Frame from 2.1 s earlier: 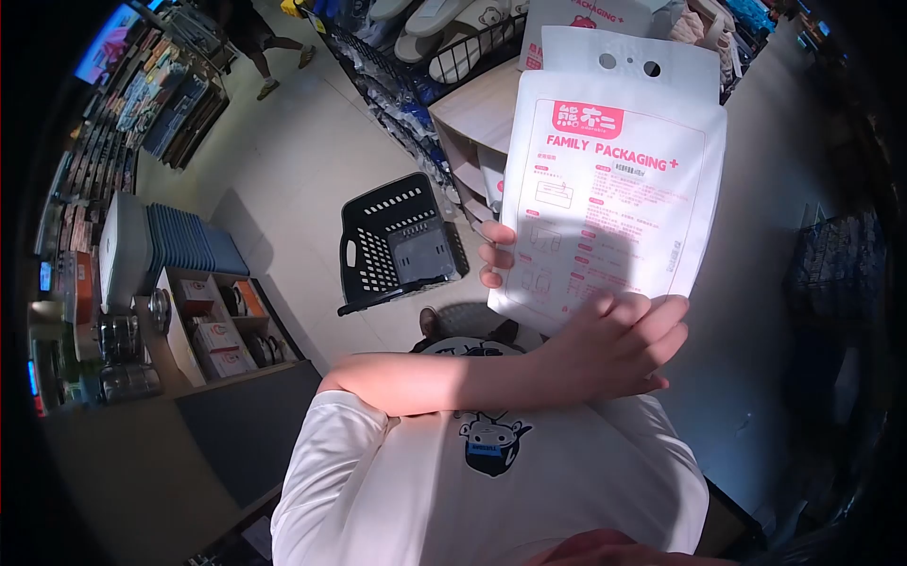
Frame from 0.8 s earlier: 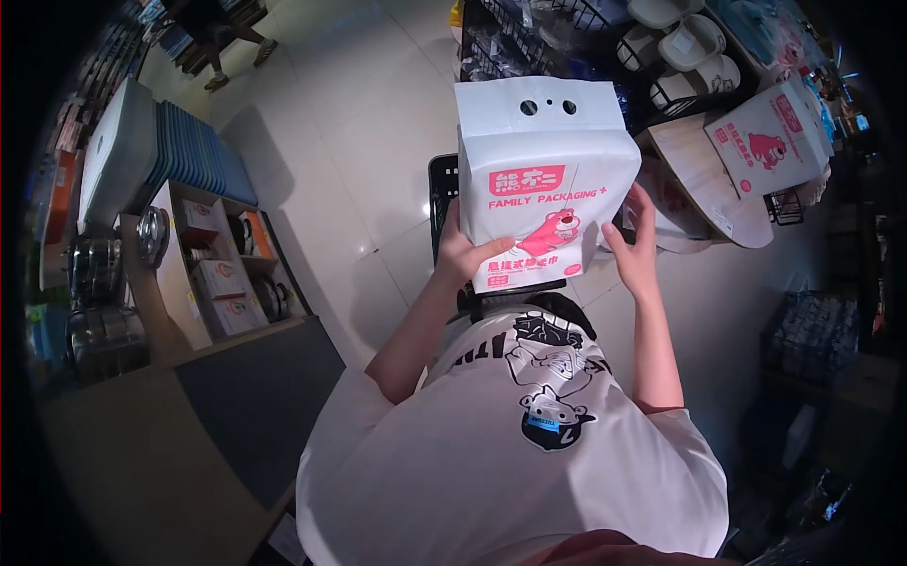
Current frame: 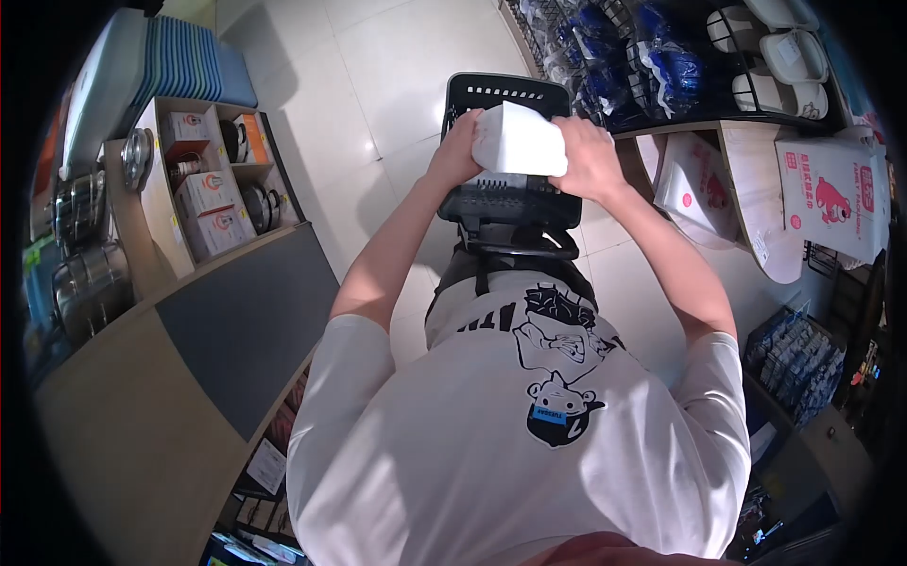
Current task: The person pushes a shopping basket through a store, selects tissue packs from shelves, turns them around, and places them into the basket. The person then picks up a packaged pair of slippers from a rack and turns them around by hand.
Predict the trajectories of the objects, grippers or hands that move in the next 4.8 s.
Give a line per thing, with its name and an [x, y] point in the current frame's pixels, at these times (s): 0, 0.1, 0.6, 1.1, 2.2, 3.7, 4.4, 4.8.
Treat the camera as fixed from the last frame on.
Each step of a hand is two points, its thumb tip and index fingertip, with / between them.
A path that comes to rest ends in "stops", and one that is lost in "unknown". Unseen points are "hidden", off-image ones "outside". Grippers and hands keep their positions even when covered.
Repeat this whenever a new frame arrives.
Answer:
white tissue pack with pink bear: [519, 141] [505, 147] [507, 159] [495, 162] [418, 23] stops
dark plastic shopping basket: [510, 156] [510, 156] [510, 156] [510, 156] [518, 150] [543, 106] [432, 38] [409, 12]
left hand: [493, 155]/[481, 112] [480, 166]/[469, 130] [493, 177]/[496, 150] [488, 188]/[484, 174] [508, 217]/[509, 217] [530, 180]/[515, 171] [483, 81]/[483, 74] [465, 48]/[458, 47]
right hand: [557, 170]/[557, 123] [540, 171]/[537, 130] [513, 178]/[504, 156] [498, 178]/[496, 166] [544, 227]/[549, 243] [556, 173]/[552, 167] [513, 63]/[518, 60] [493, 34]/[495, 33]

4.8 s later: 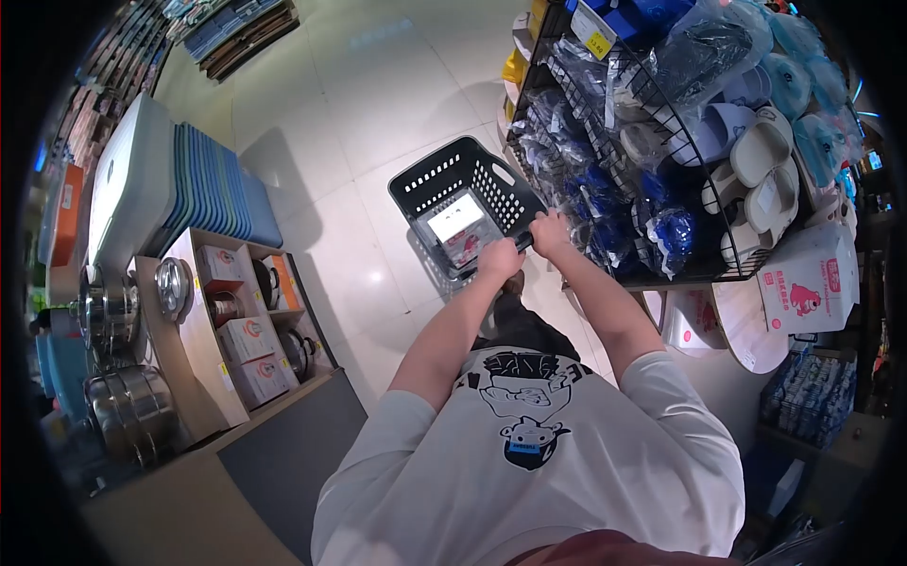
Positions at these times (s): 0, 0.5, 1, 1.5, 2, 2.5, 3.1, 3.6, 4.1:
dark plastic shopping basket: [465, 209] [452, 150] [455, 115] [439, 92] [411, 71] [417, 61] [447, 53] [465, 56] [463, 48]
left hand: [521, 256]/[513, 252] [477, 204]/[468, 202] [455, 177]/[447, 176] [437, 143]/[431, 143] [417, 108]/[418, 110] [410, 91]/[412, 91] [413, 72]/[409, 73] [415, 67]/[412, 65] [423, 60]/[421, 60]
right hand: [539, 237]/[538, 234] [497, 190]/[497, 188] [476, 170]/[478, 167] [458, 139]/[460, 137] [439, 108]/[442, 106] [433, 94]/[438, 92] [429, 72]/[432, 71] [430, 64]/[435, 62] [426, 62]/[437, 62]

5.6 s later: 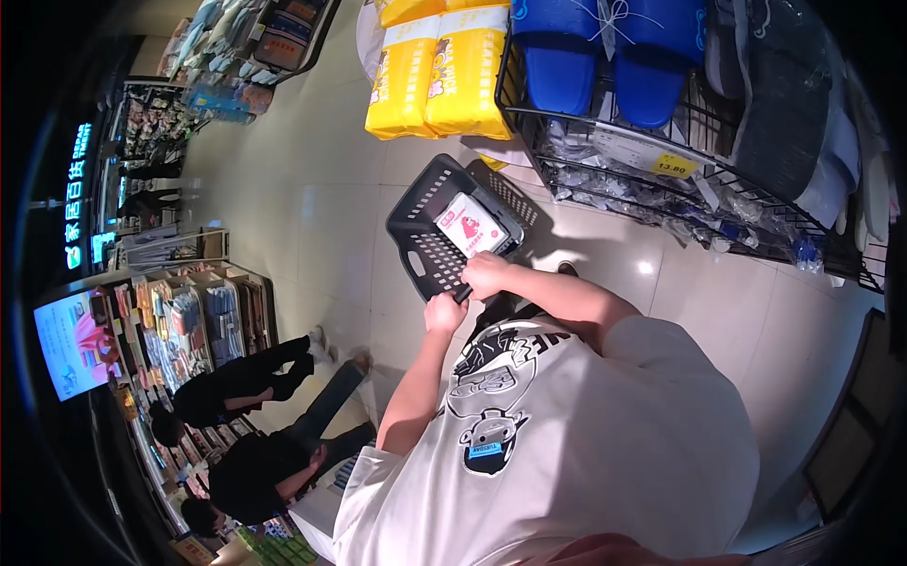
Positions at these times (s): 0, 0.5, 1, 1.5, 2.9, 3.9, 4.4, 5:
dark plastic shopping basket: [456, 226] [419, 213] [397, 192] [395, 176] [372, 128] [398, 114] [390, 111] [384, 102]
yellow tissue pack: [402, 82] [402, 82] [402, 82] [402, 82] [402, 82] [405, 81] [363, 104] [324, 94]
left hand: [466, 299]/[458, 299] [423, 267]/[415, 264] [383, 241]/[378, 238] [365, 224]/[367, 221] [344, 148]/[343, 148] [342, 131]/[344, 128] [337, 128]/[342, 125] [338, 78]/[347, 85]
right hand: [476, 295]/[476, 286] [432, 259]/[432, 252] [419, 247]/[414, 220] [453, 265]/[463, 246] [344, 148]/[346, 133] [402, 111]/[424, 128] [347, 151]/[374, 153] [303, 119]/[320, 120]

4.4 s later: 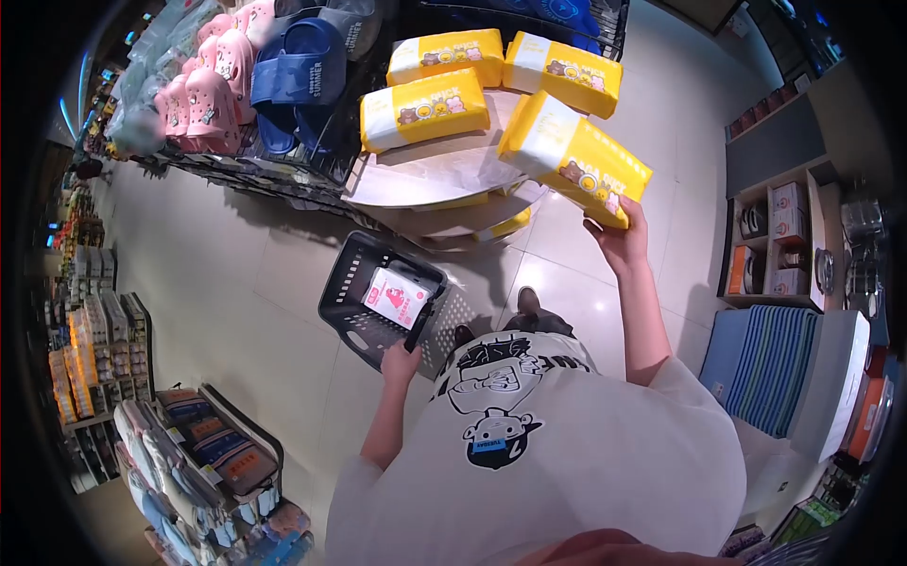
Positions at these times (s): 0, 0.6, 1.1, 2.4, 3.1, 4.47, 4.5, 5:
dark plastic shopping basket: [383, 299] [364, 304] stops
yellow tissue pack: [575, 160] [444, 287] [406, 313] [411, 346] [415, 333] [410, 348] [409, 348] [391, 345]
left hand: [420, 349]/[410, 345] [371, 302]/[384, 296] [342, 309]/[370, 298] [351, 358]/[375, 325] [360, 350]/[373, 317] [367, 351]/[382, 311] [366, 350]/[381, 310] [339, 350]/[356, 324]
right hand: [621, 198]/[603, 189] [489, 322]/[480, 308] [460, 328]/[457, 308] [474, 358]/[470, 325] [466, 345]/[468, 315] [489, 383]/[505, 336] [488, 382]/[504, 336] [486, 359]/[481, 328]

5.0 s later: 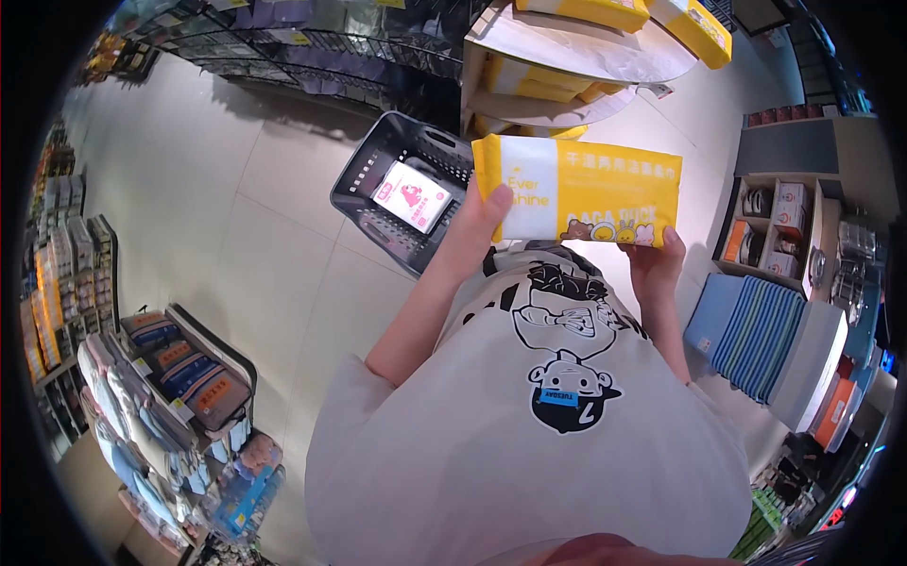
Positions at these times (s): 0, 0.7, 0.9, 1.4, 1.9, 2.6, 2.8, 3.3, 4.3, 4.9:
yellow tissue pack: [578, 191] [560, 198] [561, 199] [559, 202] [549, 200] [547, 198] [548, 198] [543, 195] [568, 220] [569, 238]
left hand: [509, 186]/[509, 164] [492, 215]/[484, 172] [492, 217]/[485, 174] [485, 215]/[481, 175] [478, 212]/[472, 175] [483, 208]/[471, 174] [482, 209]/[473, 174] [482, 202]/[478, 190] [505, 250]/[487, 185] [496, 250]/[492, 278]
right hand: [670, 227]/[643, 200] [653, 220]/[626, 189] [651, 224]/[625, 188] [648, 232]/[628, 191] [634, 228]/[615, 193] [615, 218]/[609, 199] [617, 218]/[611, 191] [613, 210]/[603, 195] [617, 240]/[635, 169] [662, 227]/[682, 181]

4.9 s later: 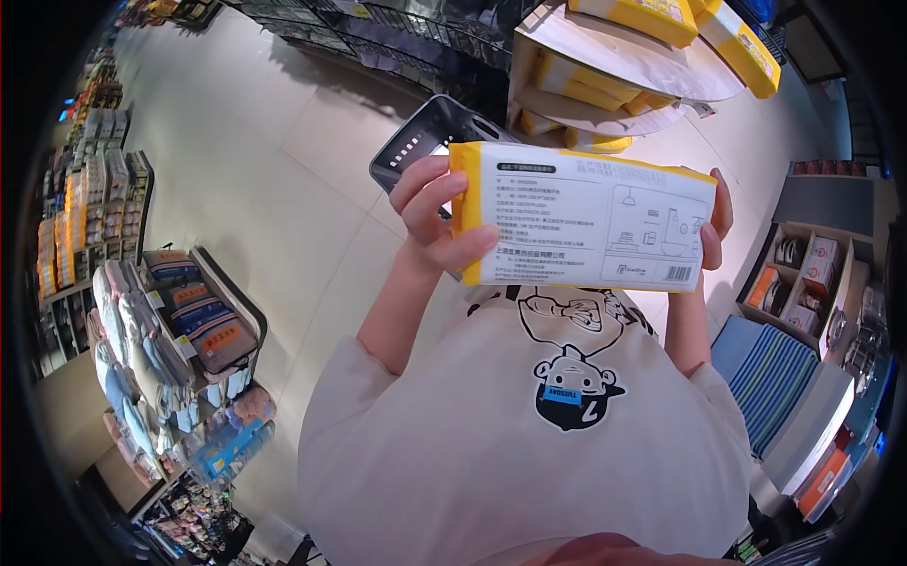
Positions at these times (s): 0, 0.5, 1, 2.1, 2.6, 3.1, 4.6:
yellow tissue pack: [581, 216] [571, 221] [531, 227] [503, 167] [500, 132] [486, 125] [433, 167]
left hand: [507, 215]/[494, 233] [498, 216]/[477, 230] [460, 226]/[424, 251] [455, 216]/[451, 211] [467, 190]/[475, 173] [456, 185]/[461, 165] [451, 195]/[452, 198]
right hand: [680, 229]/[704, 184] [685, 232]/[697, 171] [654, 223]/[663, 158] [551, 107]/[525, 95] [527, 64]/[491, 57] [523, 51]/[489, 64] [436, 162]/[447, 159]

